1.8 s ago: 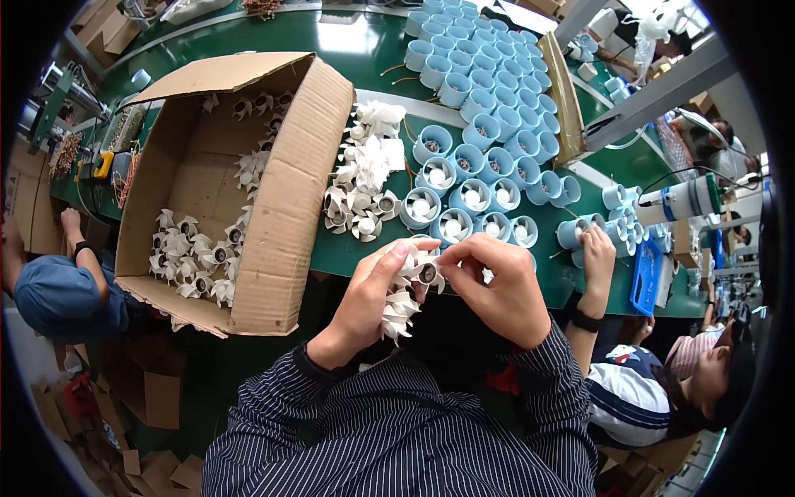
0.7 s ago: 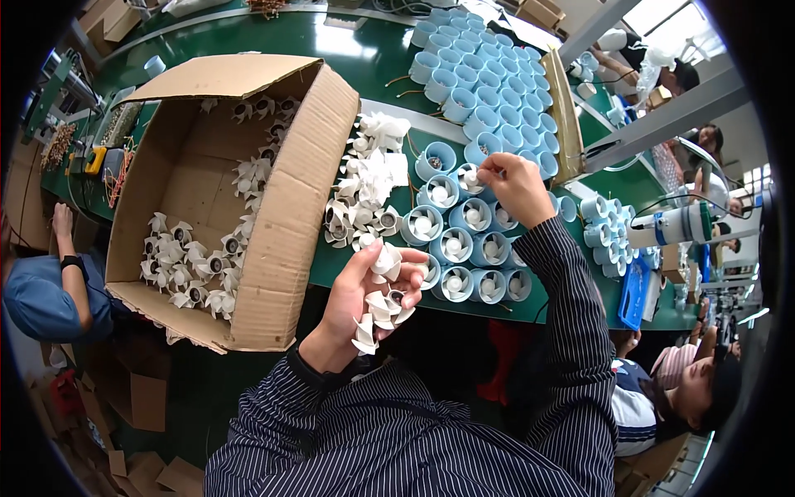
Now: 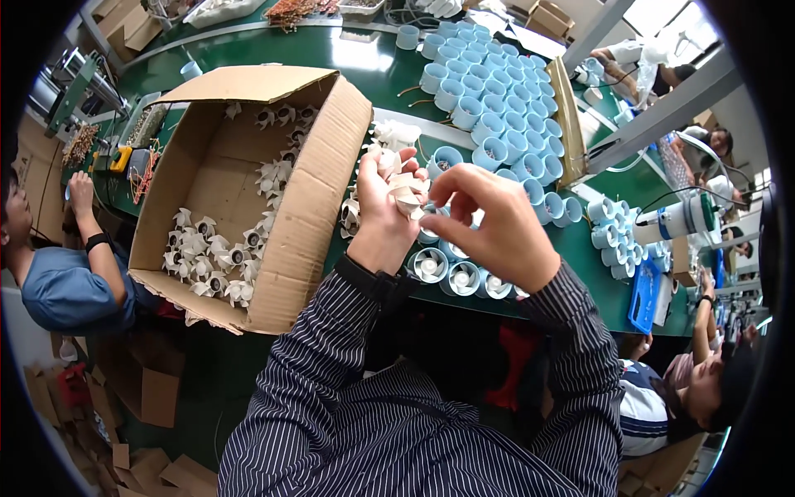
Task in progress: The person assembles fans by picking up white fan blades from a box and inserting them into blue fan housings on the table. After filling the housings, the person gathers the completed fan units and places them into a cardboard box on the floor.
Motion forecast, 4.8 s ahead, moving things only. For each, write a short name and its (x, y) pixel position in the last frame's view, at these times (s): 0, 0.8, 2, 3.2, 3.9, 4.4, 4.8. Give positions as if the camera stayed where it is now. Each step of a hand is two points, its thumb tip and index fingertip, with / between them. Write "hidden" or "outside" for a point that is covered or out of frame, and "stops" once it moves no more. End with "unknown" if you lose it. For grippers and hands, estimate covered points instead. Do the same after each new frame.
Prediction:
white fan blade: (407, 190) (495, 145) (455, 163) stops
white fan blade: hidden hidden hidden (461, 212) (510, 179) (508, 186) (508, 185)
white fan blade: hidden hidden hidden (406, 236) (403, 244) (414, 240) (423, 243)
bunch of white fan blades: (397, 181) (390, 187) (388, 237) hidden hidden hidden hidden
left hand: (381, 150)/(414, 154) (364, 160)/(397, 152) (373, 200)/(423, 207) (387, 194)/(432, 185) (375, 198)/(423, 192) (390, 192)/(434, 190) (396, 190)/(444, 180)
right hand: (437, 212)/(440, 197) (501, 151)/(491, 149) (464, 161)/(468, 160) (479, 232)/(480, 224) (522, 173)/(526, 171) (511, 185)/(515, 181) (512, 182)/(514, 181)

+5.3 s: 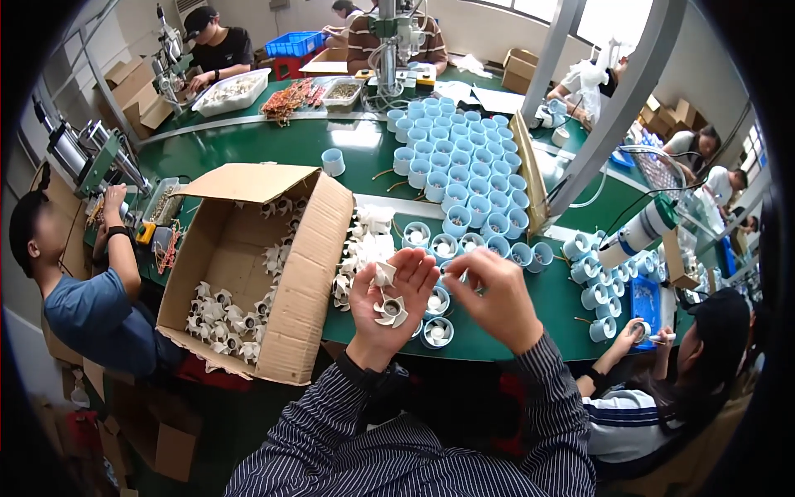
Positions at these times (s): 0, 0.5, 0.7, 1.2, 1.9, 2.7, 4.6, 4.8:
white fan blade: (390, 311) (425, 305) (454, 291) (499, 247) stops
white fan blade: (384, 275) (424, 281) (420, 275) (428, 284) (430, 280) (493, 301) (478, 348) (481, 347)
left hand: (366, 263)/(406, 250) (399, 268)/(440, 261) (398, 264)/(438, 258) (409, 272)/(451, 276) (407, 268)/(456, 265) (481, 287)/(511, 298) (483, 380)/(488, 345) (483, 378)/(488, 344)
right hand: (446, 284)/(451, 271) (437, 320)/(431, 307) (475, 298)/(474, 289) (507, 243)/(513, 244) (500, 247)/(503, 245) (521, 297)/(525, 294) (493, 362)/(495, 358) (488, 364)/(491, 360)

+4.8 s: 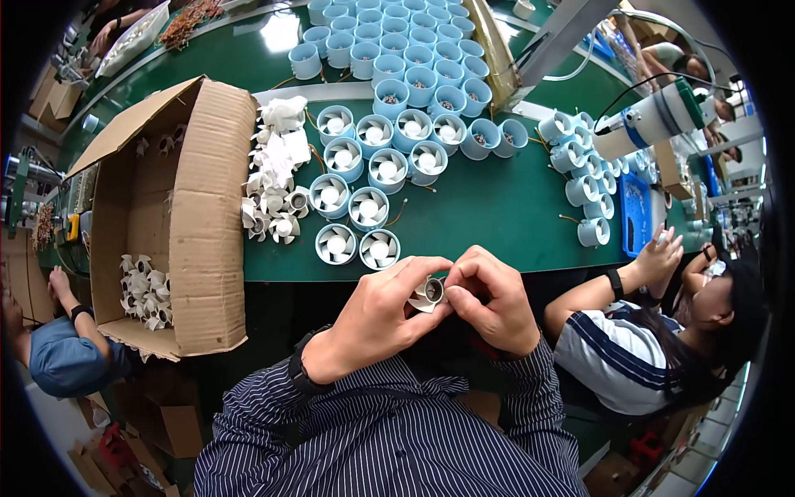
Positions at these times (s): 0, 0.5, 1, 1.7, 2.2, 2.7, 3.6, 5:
white fan blade: (427, 293) (430, 248) (424, 249) (443, 273) (490, 137) (493, 138) (486, 135) (486, 135)
white fan blade: hidden hidden hidden hidden hidden hidden (217, 319) (508, 137)
left hand: (445, 309)/(447, 263) (413, 223)/(450, 230) (409, 233)/(433, 242) (441, 287)/(454, 254) (316, 346)/(334, 318) (149, 308)/(140, 282) (226, 339)/(205, 294) (309, 261)/(293, 218)
right hand: (449, 291)/(453, 285) (452, 267)/(461, 263) (469, 244)/(469, 240) (466, 266)/(468, 254) (504, 132)/(508, 132) (498, 132)/(503, 131) (352, 324)/(343, 304) (514, 134)/(521, 135)

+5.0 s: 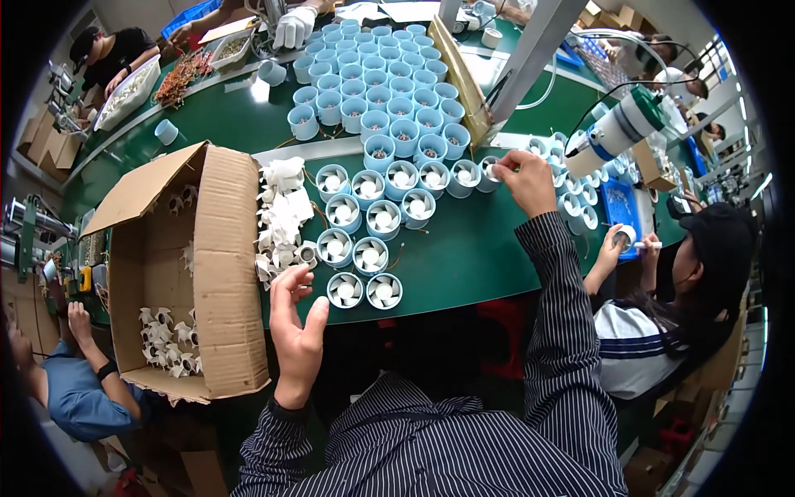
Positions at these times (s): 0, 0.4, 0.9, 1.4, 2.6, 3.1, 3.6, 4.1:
group of four blue fan units: (359, 272) (362, 271) (370, 271) (442, 260) (552, 230) stops
group of blue fan units: hidden hidden hidden (388, 206) (352, 205) (386, 227) (439, 220) (499, 209)
left hand: (326, 304)/(308, 267) (374, 304)/(326, 243) (389, 315)/(340, 244) (448, 299)/(413, 233) (350, 199)/(317, 165) (395, 222)/(369, 187) (425, 204)/(398, 170) (483, 196)/(454, 164)
right hand: (497, 168)/(504, 167) (490, 175)/(498, 173) (456, 280)/(460, 275) (481, 281)/(487, 281) (505, 278)/(510, 280) (472, 279)/(474, 273) (441, 293)/(440, 277) (487, 268)/(491, 257)

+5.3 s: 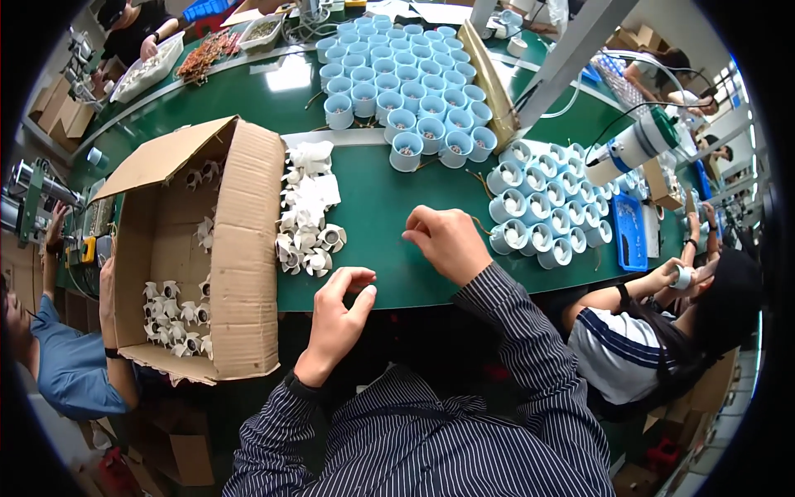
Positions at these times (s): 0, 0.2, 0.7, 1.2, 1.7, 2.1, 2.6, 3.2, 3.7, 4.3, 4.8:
three blue fan units with wires: (511, 227) (509, 227) (507, 226) (504, 367) (434, 467) hidden hidden hidden hidden hidden hidden
pair of blue fan units with wires: (511, 168) (511, 168) (511, 168) (511, 168) (511, 168) (511, 168) (511, 168) (511, 168) (506, 170) (487, 313) (447, 467)
left hand: (370, 291)/(370, 278) (374, 291)/(373, 276) (374, 302)/(375, 288) (358, 292)/(363, 279) (334, 249)/(335, 232) (315, 214)/(316, 205) (322, 228)/(322, 219) (380, 284)/(382, 279) (386, 294)/(388, 286) (379, 291)/(380, 284) (356, 245)/(352, 235)
right hand: (412, 234)/(415, 225) (473, 222)/(479, 212) (521, 229)/(517, 213) (524, 386)/(521, 371) (435, 471)/(440, 468) (411, 433)/(412, 433) (420, 444)/(420, 442) (509, 358)/(509, 351) (519, 173)/(523, 163) (504, 322)/(503, 310) (445, 468)/(448, 468)

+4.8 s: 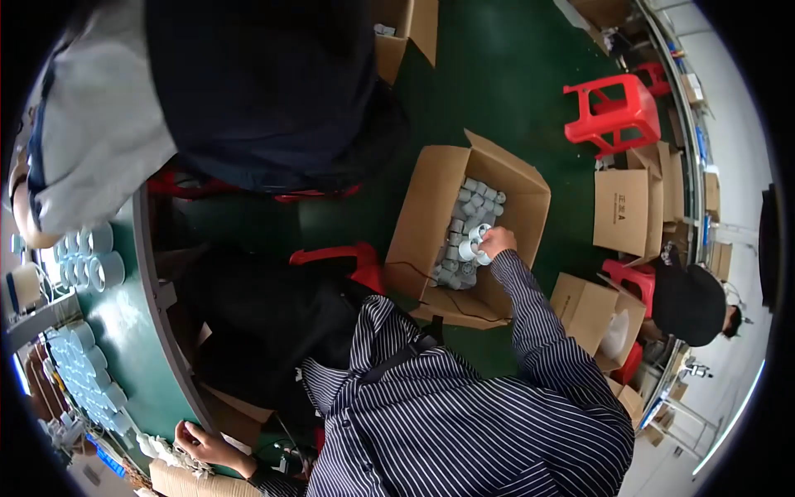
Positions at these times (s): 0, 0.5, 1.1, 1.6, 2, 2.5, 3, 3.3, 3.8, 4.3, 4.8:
three blue fan housings: (91, 341) (91, 341) (91, 341) (91, 341) (95, 345) (114, 355) (125, 368) (115, 355) (146, 385) (162, 426) (169, 412)
pair of blue fan housings: (113, 396) (113, 396) (113, 396) (113, 396) (113, 396) (113, 396) (113, 396) (118, 390) (169, 420) (190, 444) (179, 437)
left hand: (184, 426)/(181, 423) (178, 444)/(179, 441) (192, 430)/(191, 426) (196, 417)/(193, 419) (201, 413)/(196, 415) (202, 413)/(196, 414) (149, 426)/(143, 424) (123, 398)/(116, 397) (176, 429)/(173, 425) (197, 447)/(187, 445) (185, 416)/(155, 424)
right hand: (474, 249)/(478, 241) (421, 256)/(423, 257) (439, 248)/(439, 251) (157, 376)/(153, 370) (87, 341)/(84, 342) (103, 349)/(100, 357) (114, 356)/(116, 365) (111, 349)/(109, 353) (143, 382)/(141, 385) (164, 425)/(156, 425) (163, 417)/(151, 413)

